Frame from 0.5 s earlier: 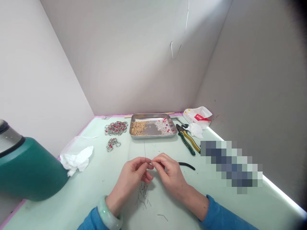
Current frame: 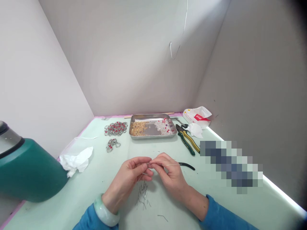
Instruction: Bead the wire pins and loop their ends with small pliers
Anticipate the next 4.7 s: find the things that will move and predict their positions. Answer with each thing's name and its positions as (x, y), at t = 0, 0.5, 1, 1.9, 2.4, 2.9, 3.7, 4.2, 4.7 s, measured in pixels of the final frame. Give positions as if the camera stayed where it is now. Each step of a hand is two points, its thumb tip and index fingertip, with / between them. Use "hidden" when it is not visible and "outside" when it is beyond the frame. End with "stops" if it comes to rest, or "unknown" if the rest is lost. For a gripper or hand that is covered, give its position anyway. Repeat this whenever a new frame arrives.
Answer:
left hand: (151, 165)/(152, 161) (149, 165)/(149, 162) (148, 163)/(148, 161) (147, 161)/(148, 156) (145, 161)/(147, 157) (150, 164)/(151, 162) (147, 161)/(146, 158) stops
right hand: (156, 165)/(149, 165) (156, 164)/(151, 163) (156, 165)/(149, 162) (156, 170)/(148, 164) (157, 169)/(148, 165) (158, 160)/(154, 166) (152, 172)/(148, 164) (156, 172)/(147, 169) (153, 175)/(145, 172)

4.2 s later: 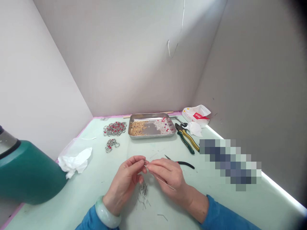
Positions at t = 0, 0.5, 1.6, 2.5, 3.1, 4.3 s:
right hand: (155, 172)/(145, 169) (153, 175)/(144, 172) (153, 162)/(150, 164) (149, 166)/(151, 172) (147, 170)/(151, 180) (148, 167)/(148, 178)

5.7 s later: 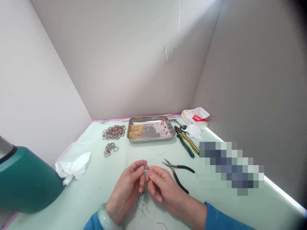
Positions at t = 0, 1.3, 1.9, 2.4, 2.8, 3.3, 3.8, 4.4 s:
thin silver wire piece: (146, 169) (144, 173) (145, 170) (143, 169) (141, 165) (143, 166) (144, 167) (145, 169)
small black-handled pliers: (177, 171) (177, 171) (174, 172) (174, 178) (160, 171) (155, 172) (156, 173) (156, 175)
left hand: (145, 165)/(147, 163) (144, 166)/(144, 165) (143, 166)/(143, 164) (143, 165)/(142, 165) (139, 162)/(140, 162) (141, 164)/(141, 163) (143, 165)/(142, 165) (145, 167)/(143, 167)
right hand: (149, 170)/(149, 180) (146, 178)/(148, 188) (173, 174)/(176, 170) (172, 174)/(169, 174) (164, 161)/(154, 162) (158, 174)/(163, 184) (159, 175)/(166, 184) (159, 177)/(166, 187)

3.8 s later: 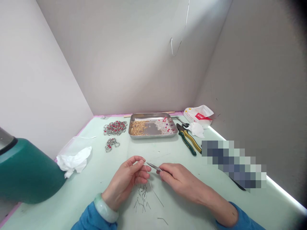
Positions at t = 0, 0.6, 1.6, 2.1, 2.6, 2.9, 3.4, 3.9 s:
thin silver wire piece: (146, 164) (146, 165) (141, 160) (146, 161) (151, 167) (154, 169) (153, 171) (158, 173)
small black-handled pliers: (159, 170) (159, 172) (163, 167) (172, 178) stops
left hand: (144, 162)/(143, 161) (147, 163)/(145, 163) (141, 157)/(140, 161) (145, 161)/(146, 162) (150, 165)/(152, 168) (152, 170)/(154, 171) (153, 170)/(154, 175) (158, 180)/(158, 179)
right hand: (161, 171)/(168, 181) (161, 174)/(168, 184) (166, 169)/(164, 170) (154, 173)/(150, 167) (154, 163)/(152, 167) (156, 164)/(154, 169) (156, 169)/(154, 171) (159, 167)/(157, 167)

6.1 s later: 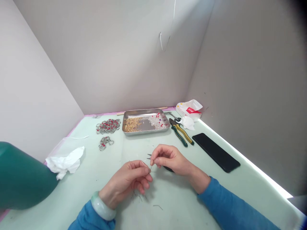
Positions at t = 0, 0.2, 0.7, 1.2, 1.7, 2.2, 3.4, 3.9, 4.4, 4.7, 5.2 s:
thin silver wire piece: (151, 168) (150, 168) (150, 168) (146, 160) (139, 151) (137, 151) (139, 151) (139, 152) (140, 156) (137, 151) (137, 151)
small black-handled pliers: (165, 167) (165, 167) (165, 167) (165, 167) (157, 166) (149, 164) (152, 161) (156, 160) (159, 162) (152, 164) (151, 163)
left hand: (151, 170)/(149, 173) (148, 166)/(147, 170) (149, 167)/(147, 172) (145, 161)/(144, 167) (139, 154)/(139, 156) (136, 153)/(137, 154) (138, 153)/(138, 156) (139, 153)/(139, 157) (140, 156)/(140, 160) (135, 151)/(136, 154) (135, 153)/(136, 153)
right hand: (155, 161)/(154, 160) (160, 150)/(158, 151) (158, 149)/(158, 150) (161, 145)/(160, 145) (164, 167)/(160, 166) (152, 163)/(152, 169) (155, 163)/(151, 158) (157, 161)/(151, 157) (160, 163)/(155, 160) (153, 166)/(151, 168) (152, 164)/(150, 166)

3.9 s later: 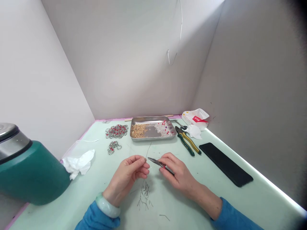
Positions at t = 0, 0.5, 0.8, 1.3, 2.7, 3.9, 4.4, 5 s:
thin silver wire piece: (146, 158) (147, 162) (144, 157) (144, 157) (145, 158) (146, 161) (146, 162) (157, 177)
small black-handled pliers: (163, 166) (166, 168) (159, 169) (158, 169) (159, 169) (159, 170) (168, 162) (169, 172)
left hand: (146, 159)/(146, 163) (147, 162)/(146, 166) (143, 157)/(143, 160) (142, 158)/(143, 158) (145, 158)/(145, 161) (148, 164)/(147, 166) (146, 163)/(146, 164) (158, 179)/(158, 180)
right hand: (163, 168)/(157, 164) (166, 171)/(161, 167) (159, 173)/(157, 175) (158, 171)/(156, 173) (159, 173)/(156, 175) (160, 173)/(157, 173) (166, 164)/(164, 164) (160, 168)/(162, 172)

